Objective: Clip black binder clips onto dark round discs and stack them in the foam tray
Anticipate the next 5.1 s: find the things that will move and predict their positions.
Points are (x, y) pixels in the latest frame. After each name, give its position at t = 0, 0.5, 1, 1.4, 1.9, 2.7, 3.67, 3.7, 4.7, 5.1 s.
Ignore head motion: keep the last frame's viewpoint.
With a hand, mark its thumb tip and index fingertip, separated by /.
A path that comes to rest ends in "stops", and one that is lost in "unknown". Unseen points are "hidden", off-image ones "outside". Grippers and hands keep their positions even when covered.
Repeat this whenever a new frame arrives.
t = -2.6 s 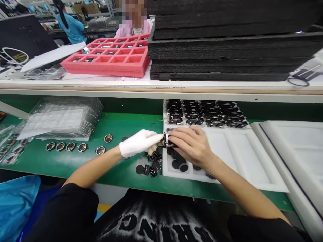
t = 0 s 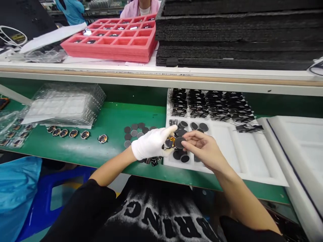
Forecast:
round metal watch case: (170, 142) (175, 141) (175, 134) (160, 143) (164, 142) (173, 130) (166, 138) (166, 137) (166, 133) (163, 135)
dark round disc: (180, 143) (175, 141) (176, 134) (161, 143) (165, 143) (174, 130) hidden hidden (167, 133) (164, 135)
black binder clip: hidden hidden (149, 140) (150, 140) (158, 137) (169, 127) (162, 137) (162, 137) (173, 127) (169, 129)
left hand: (172, 148)/(178, 128) (163, 140)/(166, 126) (147, 138)/(138, 143) (147, 136)/(143, 146) (152, 142)/(140, 145) (153, 135)/(148, 140) (152, 136)/(148, 143) (152, 137)/(148, 142) (153, 148)/(143, 152) (152, 149)/(140, 154)
right hand: (182, 142)/(183, 138) (177, 140)/(175, 132) (176, 133)/(174, 129) (160, 143)/(157, 139) (166, 141)/(161, 138) (173, 131)/(171, 124) (157, 146)/(155, 138) (158, 145)/(155, 137) (165, 131)/(169, 129) (162, 134)/(166, 131)

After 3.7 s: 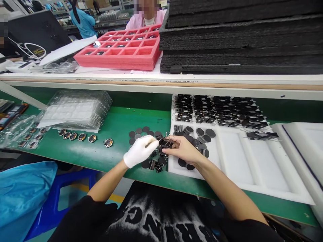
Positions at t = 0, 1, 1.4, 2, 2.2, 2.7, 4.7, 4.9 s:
round metal watch case: (171, 144) (173, 139) (171, 141) (169, 144) (180, 162) (180, 157) hidden hidden
dark round disc: hidden (171, 139) (168, 141) (165, 143) (171, 160) (177, 156) hidden hidden
black binder clip: (167, 143) (176, 133) (171, 136) (166, 140) (172, 162) (179, 162) hidden hidden
black binder clip: (159, 141) (164, 146) (161, 147) (158, 150) (160, 159) (169, 152) hidden hidden
left hand: (156, 142)/(153, 147) (158, 154)/(147, 157) (157, 155)/(145, 160) (155, 160)/(145, 159) (153, 146)/(154, 160) (164, 150)/(159, 157) (112, 150)/(108, 140) (119, 145)/(115, 139)
right hand: (162, 151)/(160, 143) (170, 138)/(174, 135) (167, 141)/(171, 137) (163, 147)/(169, 140) (178, 162)/(174, 158) (192, 180)/(175, 145) unknown

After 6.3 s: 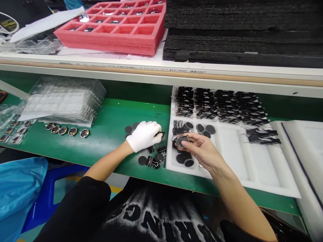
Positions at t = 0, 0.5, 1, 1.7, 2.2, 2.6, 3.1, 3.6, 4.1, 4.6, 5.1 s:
round metal watch case: (182, 142) (172, 141) (176, 138) (148, 113) (144, 114) (137, 111) (136, 111) (141, 110) (150, 115) (149, 118) (136, 112)
dark round disc: (183, 141) (173, 140) (176, 137) (150, 113) (147, 115) (140, 113) (139, 113) (144, 114) (148, 116) (152, 118) (140, 114)
black binder clip: (161, 135) (166, 133) (166, 134) (132, 113) (134, 115) (135, 115) (135, 115) (142, 115) (149, 115) (157, 115) (144, 112)
black binder clip: (151, 149) (151, 149) (151, 149) (151, 149) (151, 149) (151, 149) (151, 149) (151, 149) (142, 124) (132, 113) (135, 115)
left hand: (161, 134)/(158, 134) (163, 128)/(164, 129) (166, 140)/(154, 146) (133, 94)/(127, 104) (131, 99)/(129, 101) (131, 100)/(130, 102) (131, 100)/(131, 101) (137, 109)/(138, 108) (140, 119)/(139, 123) (125, 95)/(126, 103) (126, 98)/(125, 101)
right hand: (181, 141)/(180, 136) (173, 140)/(170, 135) (177, 135)/(173, 133) (148, 120)/(149, 112) (147, 120)/(143, 114) (140, 117)/(137, 113) (139, 118)/(136, 112) (142, 115)/(141, 109) (147, 115)/(158, 113) (155, 121)/(149, 116) (139, 118)/(139, 112)

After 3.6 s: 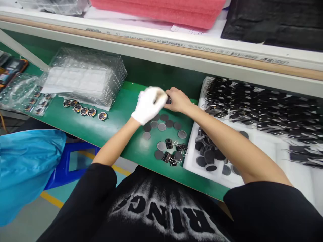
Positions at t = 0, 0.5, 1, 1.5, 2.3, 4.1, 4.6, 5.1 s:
round metal watch case: (168, 99) (177, 107) (175, 110) (161, 102) (155, 99) hidden hidden hidden
dark round disc: (165, 104) (170, 107) (175, 110) (161, 103) hidden hidden hidden hidden
black binder clip: (164, 105) (172, 106) (181, 108) (167, 102) (160, 99) hidden hidden hidden
black binder clip: (169, 144) (165, 116) (152, 101) (153, 104) (151, 100) hidden hidden hidden
bunch of round metal watch cases: (81, 109) (81, 109) (81, 109) (81, 109) (81, 109) (81, 109) (76, 111) (85, 117)
left hand: (164, 98)/(163, 96) (166, 111)/(162, 114) (150, 79)/(148, 89) (149, 82)/(146, 86) (147, 80)/(151, 85) (137, 122)/(139, 117) (64, 108)/(57, 105) (80, 106)/(83, 105)
right hand: (165, 105)/(164, 98) (170, 106)/(181, 106) (177, 114)/(171, 108) (159, 108)/(160, 101) (154, 104)/(155, 99) unknown

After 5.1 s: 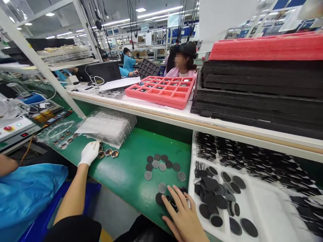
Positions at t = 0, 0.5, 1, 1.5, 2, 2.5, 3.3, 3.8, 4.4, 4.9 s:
round metal watch case: (115, 154) (141, 156) (149, 151) (152, 149) (157, 151) (159, 151) (159, 150) (158, 146) (157, 146) (160, 146)
black binder clip: (182, 191) (182, 191) (182, 191) (182, 191) (182, 191) (182, 191) (182, 189) (171, 148) (164, 147) (166, 148)
bunch of round metal watch cases: (103, 153) (130, 156) (137, 162) (136, 157) stops
left hand: (101, 144)/(103, 143) (135, 158)/(131, 153) (149, 156)/(151, 148) (154, 153)/(156, 147) (159, 155)/(160, 148) (161, 153)/(163, 146) (163, 155)/(160, 148) (162, 149)/(156, 145) (158, 150)/(156, 145) (159, 149)/(158, 144)
right hand: (162, 214)/(162, 198) (165, 205)/(161, 194) (170, 200)/(169, 191) (152, 161)/(154, 157) (163, 153)/(161, 148) (195, 166)/(190, 160) (194, 190)/(193, 186) (177, 149)/(173, 152) (166, 131)/(166, 130) (168, 132)/(167, 133)

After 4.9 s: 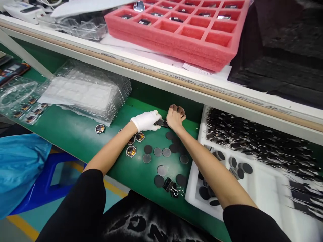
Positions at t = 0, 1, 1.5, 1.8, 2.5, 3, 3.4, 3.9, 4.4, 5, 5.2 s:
round metal watch case: (159, 123) (158, 127) (159, 125) (156, 123) (158, 128) (161, 127) (161, 126) (163, 126) (164, 123) (230, 187) outside
dark round disc: (159, 122) (158, 126) (159, 124) (156, 123) (158, 128) (161, 126) (161, 126) (162, 124) (164, 123) (230, 186) outside
black binder clip: (166, 124) (157, 123) (153, 122) (151, 122) (154, 128) (158, 128) (158, 127) (160, 126) (157, 123) (206, 172) (312, 215)
black binder clip: (168, 184) (169, 184) (174, 133) (164, 125) (167, 126) (167, 126) (167, 125) (166, 126) (168, 122) (230, 185) outside
left hand: (159, 128)/(158, 121) (157, 132)/(159, 118) (156, 130)/(158, 118) (153, 127)/(151, 120) (155, 133)/(150, 127) (160, 131)/(153, 126) (162, 133)/(157, 124) (161, 132)/(159, 120) (162, 129)/(160, 119) (210, 167)/(203, 163) (212, 175)/(208, 166)
right hand: (172, 107)/(170, 106) (169, 187)/(168, 174) (177, 136)/(172, 137) (171, 126)/(163, 128) (165, 108)/(164, 106) (169, 109)/(168, 107) (171, 110)/(169, 107) (171, 111)/(169, 107) (170, 114)/(167, 109) (241, 198)/(233, 184) outside

